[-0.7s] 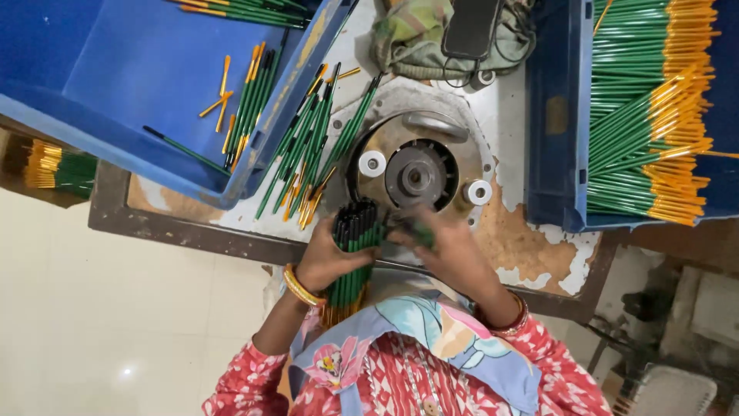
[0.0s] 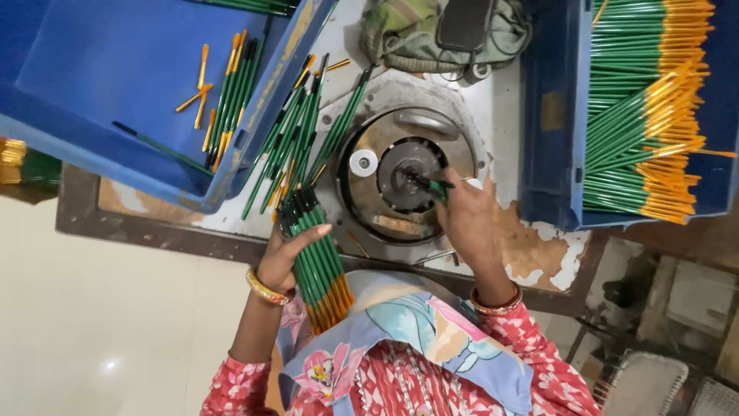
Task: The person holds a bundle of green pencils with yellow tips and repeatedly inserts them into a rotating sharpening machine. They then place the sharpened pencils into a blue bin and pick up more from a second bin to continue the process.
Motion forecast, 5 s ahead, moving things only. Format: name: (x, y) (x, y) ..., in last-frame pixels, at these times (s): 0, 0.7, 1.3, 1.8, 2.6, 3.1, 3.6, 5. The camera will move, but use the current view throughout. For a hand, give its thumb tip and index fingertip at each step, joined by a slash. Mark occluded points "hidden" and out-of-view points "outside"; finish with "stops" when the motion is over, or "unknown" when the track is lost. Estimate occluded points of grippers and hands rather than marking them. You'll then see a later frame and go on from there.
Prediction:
large bundle of green pencils with yellow tips: (315, 261) (332, 262) (320, 254) (326, 259) (325, 264) (315, 259) (320, 270) (341, 256)
small bunch of green pencils: (433, 186) (451, 186) (432, 184) (422, 182) (423, 189) (452, 182) (351, 233) (426, 231)
left hand: (320, 226)/(317, 214) (349, 243)/(327, 196) (331, 231)/(320, 204) (340, 236)/(331, 210) (341, 242)/(337, 219) (326, 238)/(317, 215) (335, 252)/(328, 224) (366, 254)/(355, 213)
right hand: (439, 200)/(445, 172) (432, 185)/(436, 172) (437, 202)/(437, 170) (424, 194)/(429, 166) (427, 203)/(431, 177) (441, 182)/(454, 167) (339, 252)/(343, 224) (429, 213)/(437, 201)

